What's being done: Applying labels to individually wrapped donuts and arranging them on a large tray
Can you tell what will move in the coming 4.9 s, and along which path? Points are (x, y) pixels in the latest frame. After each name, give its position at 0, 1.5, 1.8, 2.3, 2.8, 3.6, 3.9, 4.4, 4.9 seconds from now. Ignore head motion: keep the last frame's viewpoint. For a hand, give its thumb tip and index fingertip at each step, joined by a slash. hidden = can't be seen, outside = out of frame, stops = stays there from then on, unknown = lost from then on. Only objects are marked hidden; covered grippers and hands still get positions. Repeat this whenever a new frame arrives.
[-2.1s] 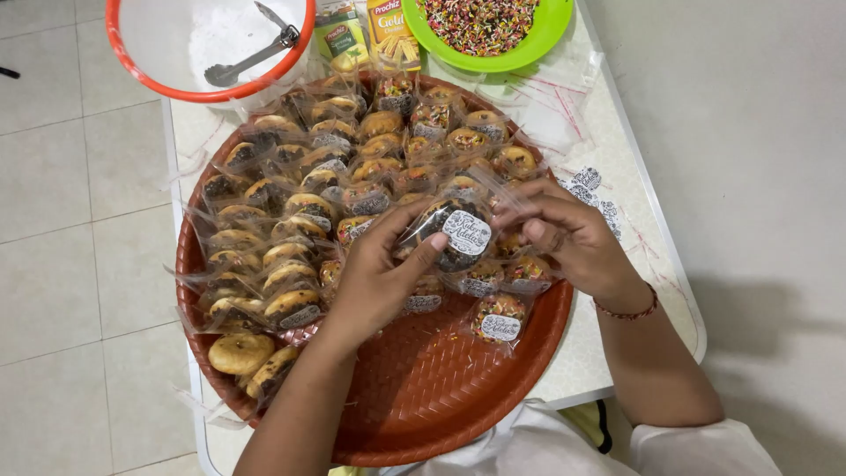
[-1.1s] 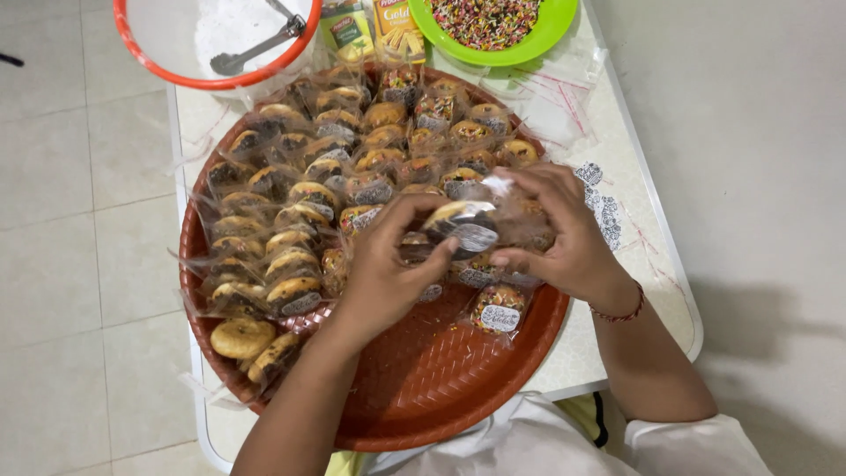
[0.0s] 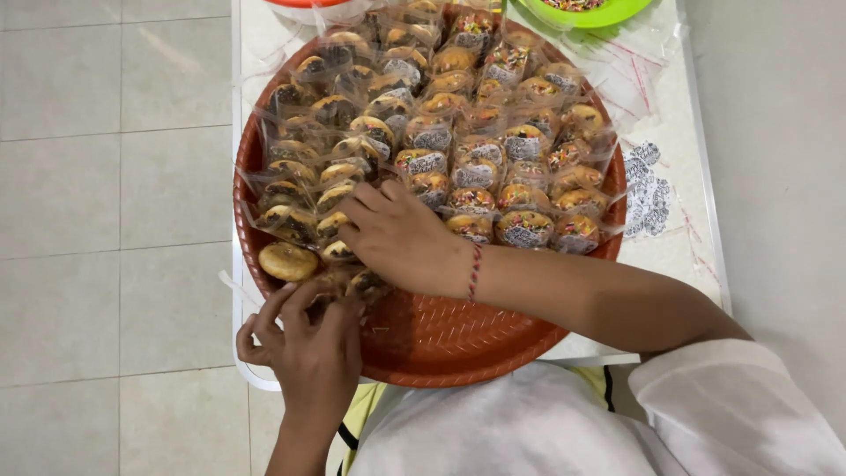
wrapped chocolate donut: (366, 283) (423, 279) (424, 259) (430, 259) (428, 263) (429, 270) (428, 278) (430, 270) (435, 283)
wrapped chocolate donut: (315, 294) (348, 290) (353, 286) hidden hidden hidden hidden hidden hidden
left hand: (346, 295)/(351, 317) (405, 317)/(413, 316) (405, 297)/(412, 298) (412, 290)/(414, 281) (410, 287)/(407, 283) (408, 285)/(410, 283) (410, 287)/(412, 283) (416, 285)/(418, 279) (417, 289)/(421, 286)
right hand: (375, 244)/(362, 233) (616, 327)/(619, 337) (612, 325)/(617, 337) (601, 321)/(611, 335) (459, 299)/(487, 300) (473, 285)/(490, 286) stops

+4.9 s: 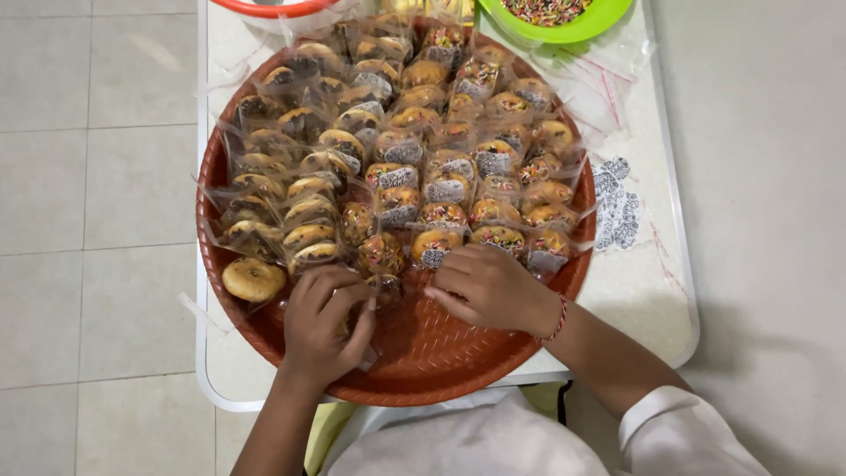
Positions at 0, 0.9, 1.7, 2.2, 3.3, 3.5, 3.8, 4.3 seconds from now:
wrapped chocolate donut: (382, 290) (395, 282) (432, 224) (400, 185) (448, 164) (447, 135) (421, 121) (439, 162)
white printed label sticker: hidden hidden hidden hidden (601, 165) (604, 167) (653, 121) (485, 86)
left hand: (368, 295)/(372, 292) (395, 306)/(397, 306) (429, 235)/(426, 197) (402, 199)/(391, 158) (455, 176)/(453, 125) (447, 146)/(442, 94) (424, 129)/(417, 99) (442, 178)/(420, 123)
right hand: (427, 290)/(443, 292) (431, 316)/(420, 259) (463, 256)/(472, 204) (641, 153)/(633, 140) (605, 167)/(603, 164) (620, 163)/(619, 156) (672, 99)/(669, 104) (495, 77)/(515, 38)

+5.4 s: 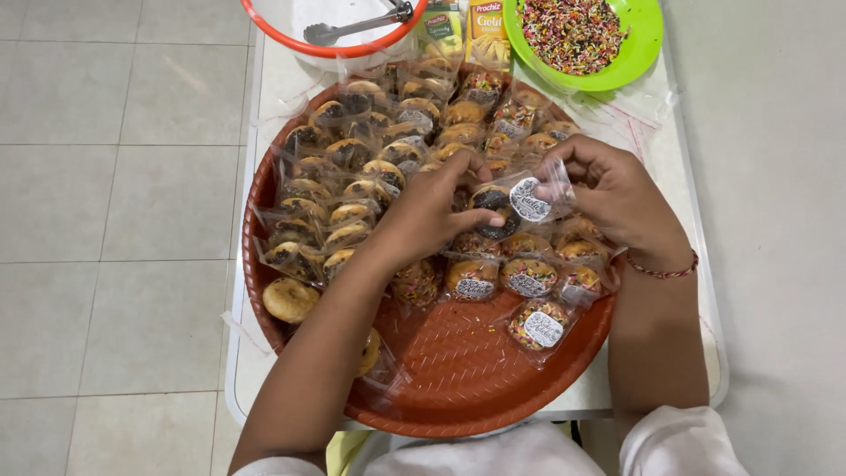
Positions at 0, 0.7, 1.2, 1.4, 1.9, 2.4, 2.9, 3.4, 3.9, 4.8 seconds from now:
wrapped chocolate donut: (494, 210) (496, 207) (496, 196) (496, 191) (497, 191) (495, 191) (501, 195) (547, 159) (370, 313) (369, 310)
white printed label sticker: (530, 198) (526, 201) (517, 189) (511, 182) (508, 187) (503, 193) (506, 196) (549, 166) (473, 234) (372, 325)
left hand: (500, 225)/(485, 181) (503, 219)/(489, 175) (498, 206)/(482, 165) (499, 205)/(478, 165) (500, 203)/(479, 164) (499, 201)/(479, 163) (501, 203)/(486, 163) (567, 302)/(572, 301) outside (561, 463)/(603, 462)
right hand: (542, 196)/(535, 171) (533, 203)/(536, 182) (553, 178)/(539, 173) (599, 142)/(556, 167) (568, 160)/(532, 168) (545, 187)/(539, 139) (524, 209)/(522, 134) (556, 180)/(595, 131) (385, 334)/(378, 301) (366, 374)/(346, 361)

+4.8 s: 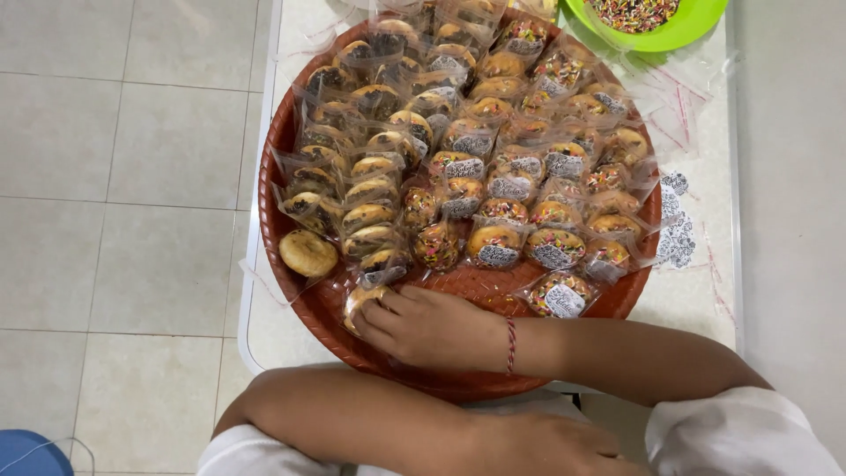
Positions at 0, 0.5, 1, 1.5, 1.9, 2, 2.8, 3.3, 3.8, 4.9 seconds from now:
wrapped chocolate donut: (366, 309) (369, 308) (423, 284) (508, 218) (628, 299) (639, 303) (627, 295) (579, 230) (557, 238) (557, 237)
left hand: (568, 432)/(613, 435) (608, 458)/(625, 467) (418, 326)/(412, 296) (536, 260)/(523, 177) (632, 331)/(651, 257) (639, 333)/(656, 291) (628, 325)/(646, 299) (593, 254)/(598, 227) (569, 253)/(590, 219) (559, 251)/(580, 217)
right hand: (377, 331)/(357, 316) (382, 315)/(394, 324) (444, 265)/(431, 265) (716, 73)/(710, 78) outside unknown

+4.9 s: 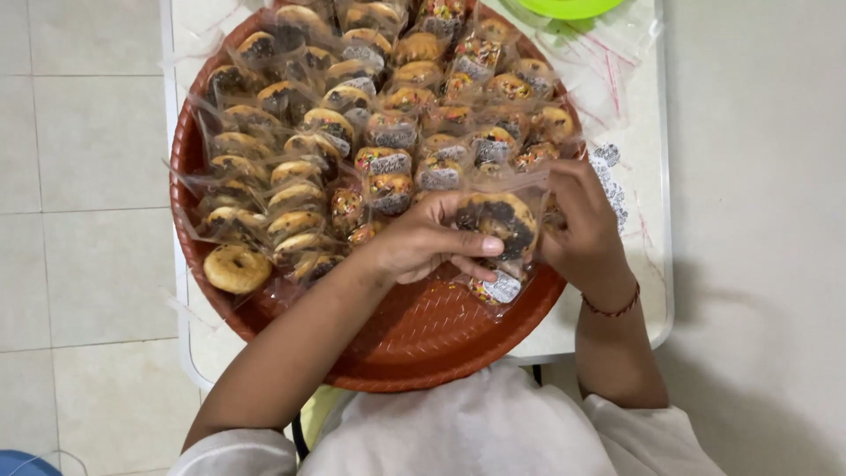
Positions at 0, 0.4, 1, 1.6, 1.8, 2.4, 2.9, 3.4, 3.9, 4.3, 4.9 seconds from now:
wrapped chocolate donut: (497, 227) (476, 206) (464, 176) (471, 182) (477, 189) (464, 222) (460, 208) (450, 188) (457, 196) (455, 191) (496, 207)
white printed label sticker: hidden hidden (602, 178) (613, 185) (636, 184) (537, 179) (512, 191) (481, 183) (476, 190) (462, 199) (494, 221)
left hand: (492, 248)/(515, 208) (476, 233)/(494, 190) (470, 205)/(460, 145) (474, 209)/(454, 148) (473, 214)/(469, 173) (456, 233)/(458, 189) (448, 220)/(446, 183) (439, 198)/(433, 165) (445, 204)/(439, 169) (444, 202)/(435, 167) (456, 264)/(431, 179)
right hand: (517, 200)/(529, 189) (585, 202)/(578, 201) (605, 182)/(611, 181) (625, 181)/(626, 183) (650, 178)/(655, 179) (552, 177)/(565, 165) (529, 192)/(539, 173) (509, 183)/(504, 164) (521, 181)/(507, 177) (564, 177)/(494, 187) (503, 225)/(547, 137)

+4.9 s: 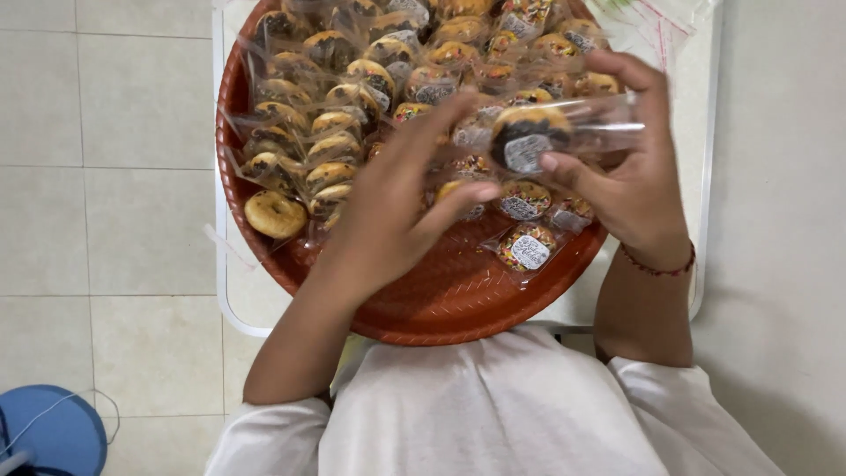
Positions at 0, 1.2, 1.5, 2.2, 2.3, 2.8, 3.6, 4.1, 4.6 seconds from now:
wrapped chocolate donut: (340, 217) (340, 217) (340, 217) (344, 234) (343, 229) (345, 225) (349, 218) hidden hidden
wrapped golden donut: (275, 213) (282, 250) (268, 227) (277, 218) (277, 218) (277, 218) (271, 230) (271, 215) (286, 209)
wrapped chocolate donut: (274, 169) (275, 183) (242, 198) (200, 243) (209, 248) (216, 253) (199, 250) (205, 245) (223, 245)
left hand: (487, 190)/(468, 99) (263, 172)/(257, 166) (203, 189)/(193, 185) (128, 235)/(112, 239) (135, 241)/(120, 244) (156, 243)/(142, 250) (136, 240)/(115, 255) (140, 234)/(119, 251) (167, 239)/(152, 243)
right hand: (535, 159)/(591, 61) (297, 267)/(299, 266) (272, 239)/(269, 241) (365, 249)/(349, 238) (347, 255)/(334, 254) (339, 246)/(328, 243) (309, 260)/(271, 251) (302, 228)/(280, 217) (336, 216)/(300, 173)

